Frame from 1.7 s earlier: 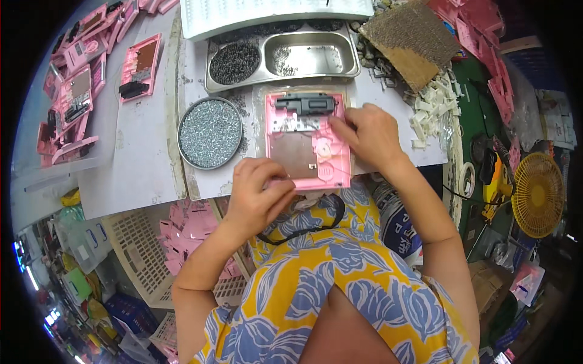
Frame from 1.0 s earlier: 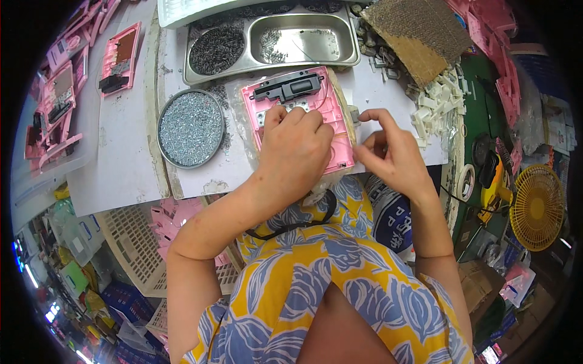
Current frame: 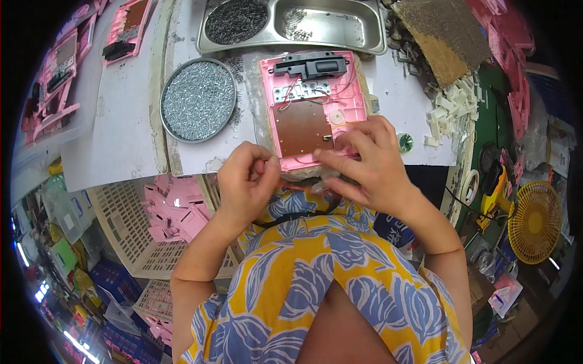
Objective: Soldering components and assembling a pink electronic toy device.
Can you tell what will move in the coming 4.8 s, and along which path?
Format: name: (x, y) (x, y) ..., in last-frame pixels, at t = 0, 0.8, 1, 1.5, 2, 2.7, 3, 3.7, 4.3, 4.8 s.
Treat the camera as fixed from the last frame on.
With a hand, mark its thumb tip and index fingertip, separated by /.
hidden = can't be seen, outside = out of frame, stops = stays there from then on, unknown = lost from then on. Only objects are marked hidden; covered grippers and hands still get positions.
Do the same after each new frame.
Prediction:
pink toy casing with circuit board: (314, 111) (321, 107) (330, 109) (331, 112) (315, 109) (313, 112) (319, 107) (319, 107) (319, 107) (313, 108)
white plastic latch: hidden hidden hidden hidden hidden hidden hidden (417, 128) (353, 152) (361, 119)
left hand: (274, 162)/(268, 164) (293, 178)/(293, 167) (300, 175)/(302, 164) (299, 178)/(299, 164) (287, 177)/(287, 165) (276, 179)/(281, 164) (282, 129)/(283, 116) (340, 56)/(342, 42) (327, 147)/(324, 137) (329, 171)/(334, 132)
right hand: (330, 177)/(327, 155) (282, 59)/(288, 51) unknown

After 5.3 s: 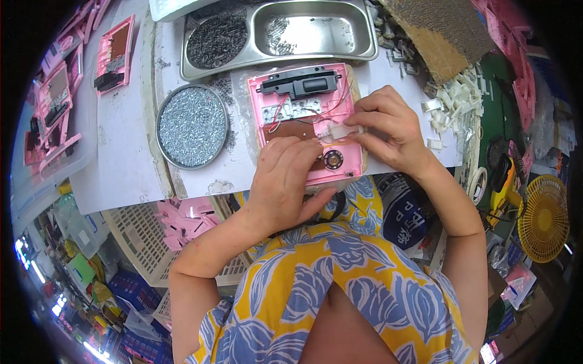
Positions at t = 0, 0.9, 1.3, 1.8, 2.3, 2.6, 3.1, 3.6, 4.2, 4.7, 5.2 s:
small silver motor: hidden (404, 72) (377, 112) (411, 116) (407, 110) (429, 134) (405, 151) (370, 167) (368, 173) (360, 185) (372, 165)
left hand: (324, 186)/(320, 145) (319, 195)/(328, 146) (334, 155)/(339, 120) (390, 104)/(393, 98) (384, 9)/(380, 1) (395, 9)/(387, 2) (328, 170)/(336, 163) (345, 185)/(340, 150) (347, 189)/(344, 156) (339, 188)/(341, 180) (338, 164)/(333, 148)
right hand: (354, 139)/(350, 122) (396, 84)/(397, 66) (382, 121)/(376, 104) (419, 126)/(408, 110) (411, 118)/(417, 119) (430, 148)/(428, 124) (407, 153)/(403, 130) (364, 186)/(360, 141) (360, 190)/(364, 152) (358, 195)/(367, 177) (374, 177)/(382, 162)

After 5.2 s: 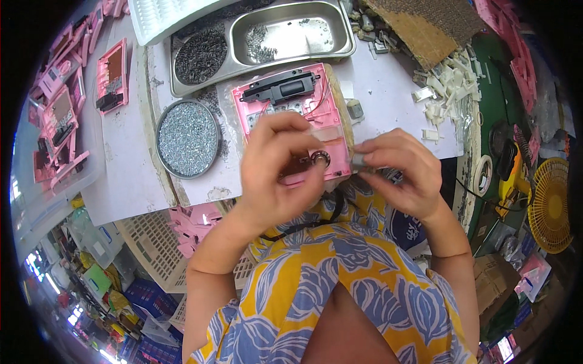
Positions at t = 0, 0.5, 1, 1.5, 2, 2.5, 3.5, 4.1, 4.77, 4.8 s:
small silver motor: (358, 161) (368, 149) (328, 106) (316, 107) hidden hidden (323, 106) stops
black-handled soldering iron: (529, 158) (529, 158) (529, 158) (529, 158) (529, 158) (529, 158) (529, 158) (532, 227) (400, 148) (400, 148)
left hand: (325, 163)/(317, 148) (284, 136)/(276, 130) (279, 122)/(269, 121) (281, 113)/(273, 111) (295, 130)/(292, 106) (293, 150)/(292, 143) (291, 122)/(294, 117) (315, 121)/(310, 115) stops
right hand: (363, 174)/(367, 157) (373, 159)/(373, 139) (338, 112)/(336, 95) (330, 115)/(326, 100) (310, 118)/(315, 110) (316, 116)/(317, 109) (514, 161)/(521, 159) (528, 240)/(533, 219) (393, 155)/(401, 135) (393, 154)/(401, 135)

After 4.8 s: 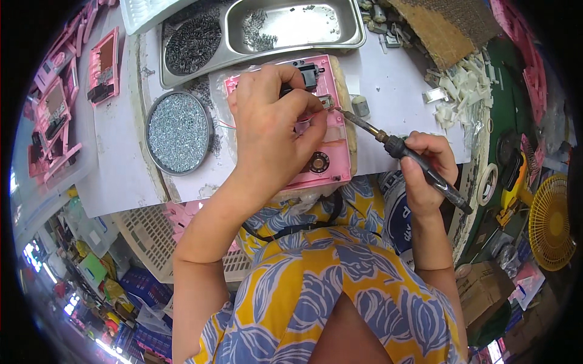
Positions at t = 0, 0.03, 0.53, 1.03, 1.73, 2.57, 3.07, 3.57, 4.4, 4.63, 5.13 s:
black-handled soldering iron: (412, 159) (412, 159) (408, 156) (406, 156) (414, 160) (422, 155) (411, 151) (405, 150) (418, 152) (408, 149) (411, 151)
right hand: (400, 160)/(410, 139) (399, 160)/(409, 139) (396, 157)/(405, 136) (394, 158)/(403, 136) (400, 161)/(410, 140) (411, 156)/(420, 138) (395, 154)/(406, 134) (389, 153)/(400, 134) (402, 152)/(414, 134) (392, 151)/(403, 133) (393, 154)/(404, 135)

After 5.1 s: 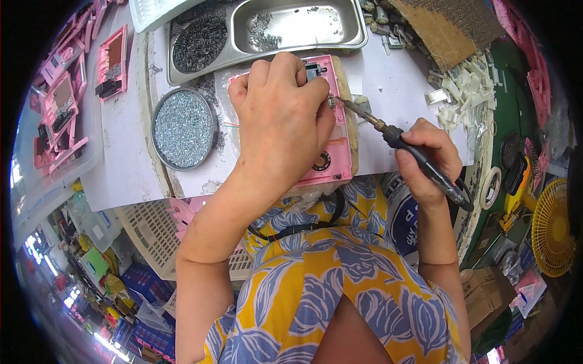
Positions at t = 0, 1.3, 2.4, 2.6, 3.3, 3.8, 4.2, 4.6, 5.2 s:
black-handled soldering iron: (412, 151) (436, 140) (330, 81) (331, 79) (397, 125) (379, 139) (374, 139) (382, 138) (379, 141)
left hand: (322, 108)/(319, 100) (250, 133)/(238, 119) (297, 109)/(291, 106) (293, 113)/(290, 108) (288, 100)/(275, 102) stops
right hand: (394, 153)/(405, 135) (426, 144)/(438, 127) (301, 101)/(286, 42) (303, 101)/(291, 44) (374, 122)/(378, 96) (357, 139)/(356, 117) (353, 140)/(351, 122) (362, 141)/(361, 121) (359, 139)/(355, 121)

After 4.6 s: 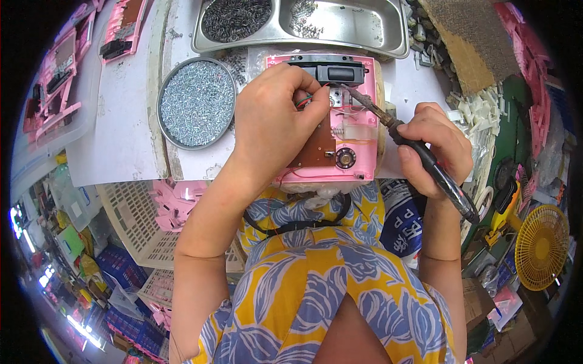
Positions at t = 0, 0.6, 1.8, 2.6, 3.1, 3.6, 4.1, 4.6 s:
black-handled soldering iron: (415, 147) (410, 149) (419, 151) (450, 157) (472, 174) (405, 147) (380, 134) (379, 130)
left hand: (320, 91)/(309, 91) (320, 92)/(308, 91) (317, 89)/(305, 90) (316, 92)/(304, 86) (341, 147)/(347, 137) (336, 146)/(335, 143) (338, 146)/(333, 143) (340, 143)/(337, 139)
right hand: (394, 146)/(401, 128) (390, 144)/(394, 127) (396, 147)/(403, 130) (436, 155)/(446, 135) (461, 176)/(473, 157) (378, 148)/(393, 111) (363, 142)/(370, 100) (364, 141)/(374, 98)

